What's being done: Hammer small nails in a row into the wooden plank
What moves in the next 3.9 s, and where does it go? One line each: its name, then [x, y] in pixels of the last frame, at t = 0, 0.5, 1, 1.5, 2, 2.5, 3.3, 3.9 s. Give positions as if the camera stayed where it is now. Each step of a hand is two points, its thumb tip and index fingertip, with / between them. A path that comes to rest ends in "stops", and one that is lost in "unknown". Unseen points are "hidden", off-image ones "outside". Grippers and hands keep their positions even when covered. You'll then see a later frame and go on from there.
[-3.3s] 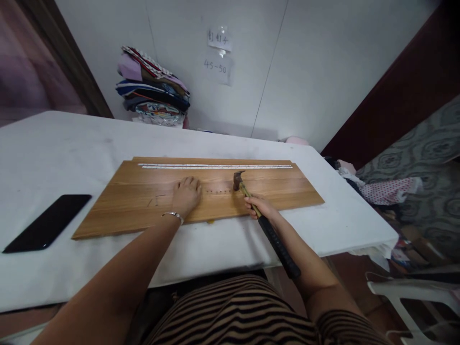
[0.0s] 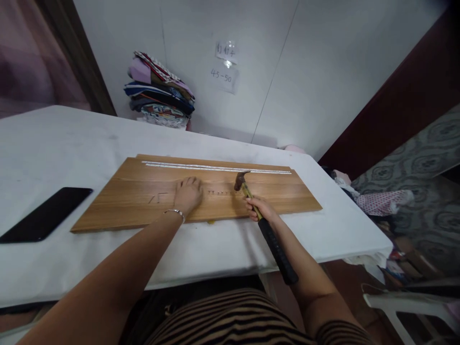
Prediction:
claw hammer with yellow and black handle: [262, 221] [261, 222] [261, 221] [261, 221] [261, 221] [261, 221] [213, 208] [205, 221]
left hand: [200, 187]/[201, 185] [200, 187]/[201, 185] [200, 187]/[201, 185] [200, 187]/[201, 186] [200, 187]/[201, 185] [201, 187]/[202, 186] [233, 169]/[233, 180] [230, 181]/[230, 187]
right hand: [244, 200]/[246, 200] [243, 201]/[245, 200] [242, 201]/[244, 201] [244, 200]/[245, 200] [243, 201]/[245, 201] [243, 200]/[245, 200] [216, 190]/[217, 183] [267, 185]/[269, 183]

